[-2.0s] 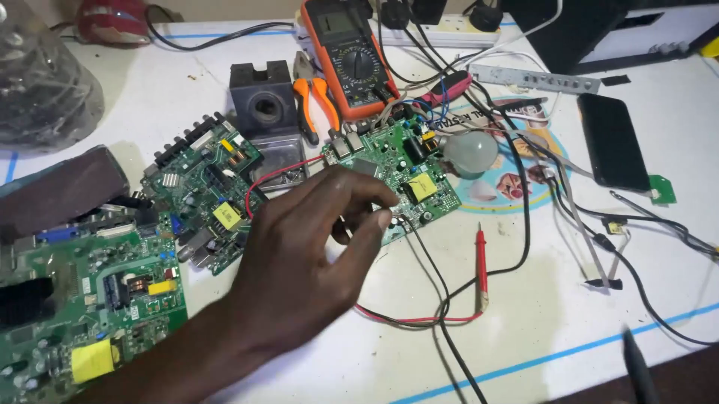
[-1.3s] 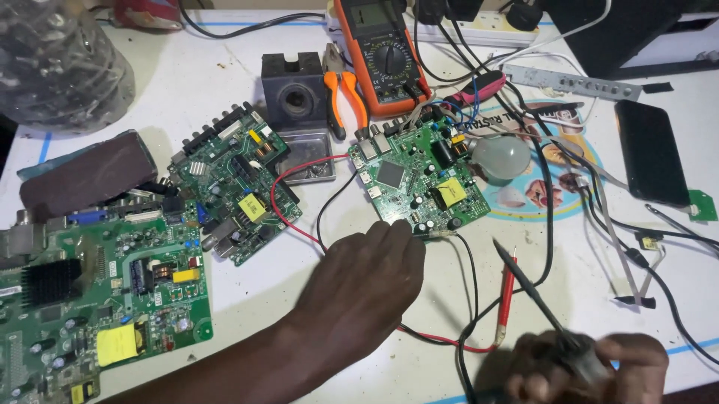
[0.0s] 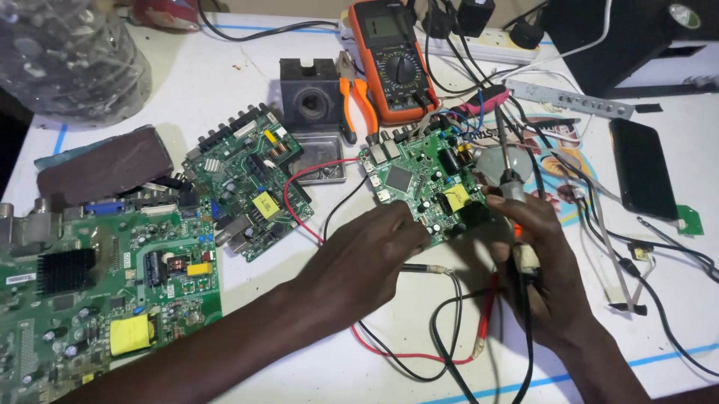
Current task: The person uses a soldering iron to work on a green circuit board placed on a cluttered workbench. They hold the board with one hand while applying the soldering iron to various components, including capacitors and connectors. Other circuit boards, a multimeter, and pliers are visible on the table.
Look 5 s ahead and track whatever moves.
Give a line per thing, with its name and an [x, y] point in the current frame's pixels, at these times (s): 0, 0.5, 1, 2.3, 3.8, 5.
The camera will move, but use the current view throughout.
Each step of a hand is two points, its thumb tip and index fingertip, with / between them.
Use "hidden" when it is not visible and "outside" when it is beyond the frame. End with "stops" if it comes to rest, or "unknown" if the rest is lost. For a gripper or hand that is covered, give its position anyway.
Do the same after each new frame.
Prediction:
soldering iron: [512, 193] [525, 190] [500, 135] [576, 108] [542, 232] [517, 264]
small green circuit board with square chip: [427, 185] [409, 199] [415, 189] [421, 207] [443, 197] [453, 189]
light bulb: [500, 165] [495, 204] hidden [555, 155] [569, 160] [569, 160]
left hand: [390, 249]/[422, 243] [388, 238]/[412, 237] [408, 272]/[444, 256] [424, 229]/[434, 231] [382, 170]/[392, 167] [470, 284]/[474, 273]
right hand: [507, 253]/[502, 209] [501, 238]/[506, 206] [467, 189]/[488, 148] [541, 151]/[553, 117] [485, 278]/[532, 238] [524, 322]/[514, 282]

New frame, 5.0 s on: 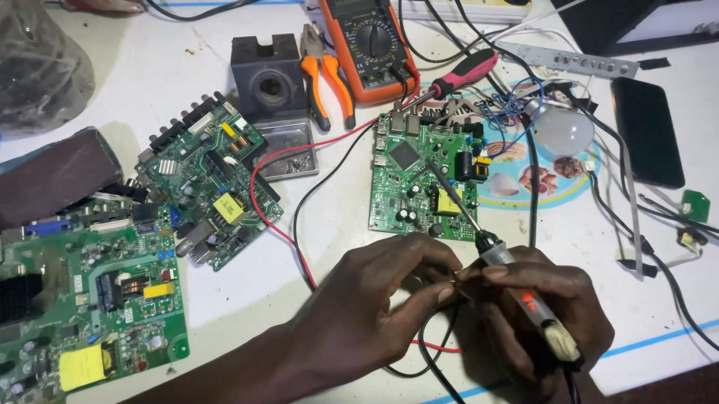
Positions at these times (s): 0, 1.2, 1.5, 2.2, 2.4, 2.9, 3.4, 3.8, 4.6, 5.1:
soldering iron: [502, 264] [554, 262] [548, 261] [545, 262] [546, 263] [542, 263] [537, 273] stops
small green circuit board with square chip: [427, 180] [442, 176] stops
left hand: [450, 288]/[453, 275] [418, 215]/[417, 225] [420, 218]/[420, 225] [413, 220]/[418, 229] [416, 220]/[419, 231] [424, 213]/[420, 235] [416, 215]/[416, 225] [415, 221]/[419, 224] [425, 217]/[424, 234] [422, 219]/[419, 226]
right hand: [509, 334]/[499, 281] [570, 272]/[567, 249] [559, 271]/[558, 258] [555, 271]/[553, 256] [557, 272]/[555, 255] [555, 271]/[554, 256] [547, 291]/[545, 266] [544, 288]/[544, 266] [551, 276]/[557, 262] [547, 277]/[548, 260]

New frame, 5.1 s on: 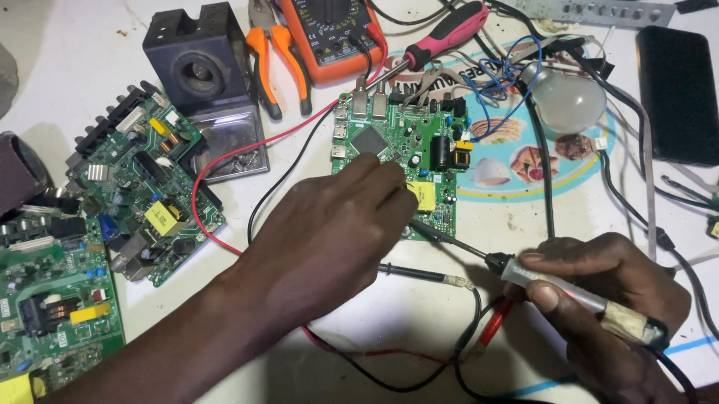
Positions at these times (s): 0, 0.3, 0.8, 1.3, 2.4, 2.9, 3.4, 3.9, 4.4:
soldering iron: [526, 276] [524, 278] [522, 279] [521, 274] [523, 275] [520, 275] [493, 290] [510, 252] [510, 209]
small green circuit board with square chip: [399, 167] [399, 167] [392, 164] [393, 164] [396, 162] [394, 162] [387, 161] [371, 170] [375, 167]
left hand: [385, 222]/[380, 230] [380, 208]/[388, 211] [375, 209]/[375, 215] [375, 207]/[377, 214] [378, 209]/[379, 216] [375, 210]/[378, 214] [361, 203]/[362, 210] [344, 211]/[349, 217] [340, 209]/[350, 207]
right hand: [534, 288]/[539, 265] [535, 295]/[537, 270] [530, 296]/[531, 268] [536, 281]/[536, 260] [532, 284]/[536, 264] [535, 283]/[538, 263] [488, 302]/[500, 276] [514, 265]/[511, 235] [549, 216]/[503, 199]

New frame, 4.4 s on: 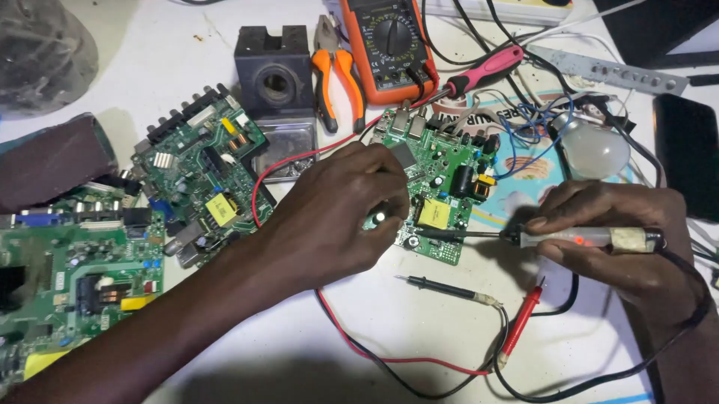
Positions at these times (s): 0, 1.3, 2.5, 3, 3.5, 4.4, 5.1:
soldering iron: [545, 237] [545, 249] [545, 248] [549, 251] [549, 250] [550, 251] [540, 278]
left hand: [391, 219]/[399, 219] [392, 221]/[403, 224] [378, 229]/[397, 227] [374, 231]/[402, 228] [386, 228]/[404, 229] [389, 225]/[405, 231] [394, 239]/[408, 223]
right hand: [582, 246]/[538, 228] [545, 266]/[539, 240] [544, 261]/[536, 236] [552, 256]/[545, 237] [550, 255]/[546, 236] [555, 253]/[548, 236] [556, 289]/[527, 273]

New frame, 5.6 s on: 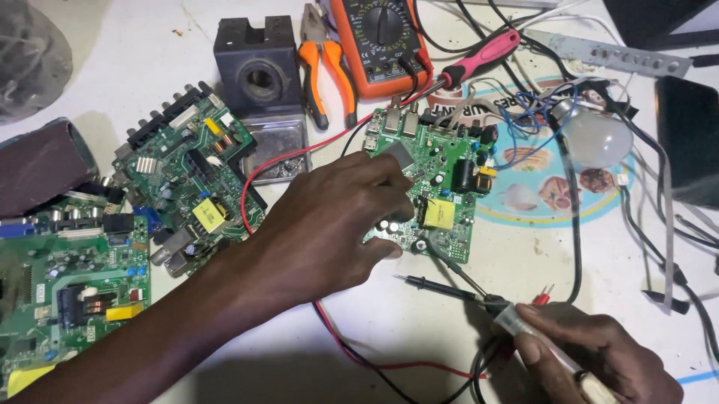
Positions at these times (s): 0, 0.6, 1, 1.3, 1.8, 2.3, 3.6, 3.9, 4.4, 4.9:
soldering iron: [517, 323] [519, 317] [511, 327] [509, 327] [506, 332] [502, 335] [500, 335] [504, 334] [507, 332] [519, 329]
left hand: [395, 256]/[402, 221] [398, 252]/[405, 221] [401, 250]/[407, 222] [401, 249]/[408, 222] [401, 250]/[409, 221] [403, 253]/[406, 226] [402, 250]/[405, 229] [401, 250]/[405, 228] [402, 250]/[406, 227] [414, 254]/[404, 228]
right hand: [523, 332]/[526, 307] [527, 324]/[532, 307] [515, 344]/[516, 315] [504, 352]/[510, 314] [508, 357]/[495, 324] [507, 348]/[494, 321] [501, 360]/[496, 317] [511, 364]/[502, 319] [511, 356]/[496, 326] [548, 349]/[539, 314]

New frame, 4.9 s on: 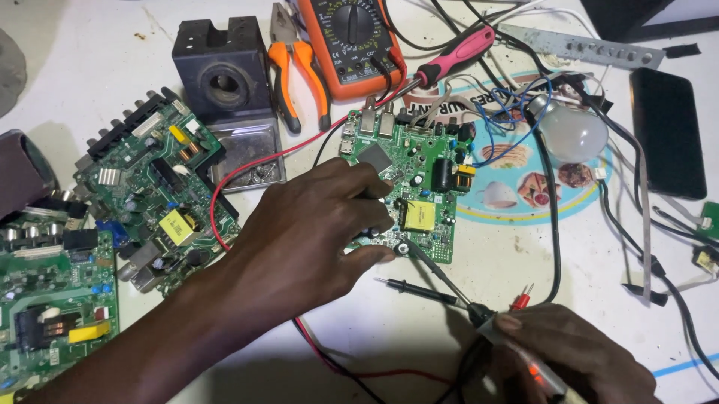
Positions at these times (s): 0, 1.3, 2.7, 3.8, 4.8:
soldering iron: [500, 334] [460, 300] [456, 304] [451, 304] [462, 278]
small green circuit board with square chip: [404, 186] [381, 190] [383, 188] [382, 189] [387, 192]
left hand: [392, 262]/[381, 235] [325, 243]/[357, 217] stops
right hand: [529, 354]/[520, 319] [452, 313]/[458, 279] [448, 314]/[451, 286] [445, 314]/[453, 295] [443, 295]/[476, 294]

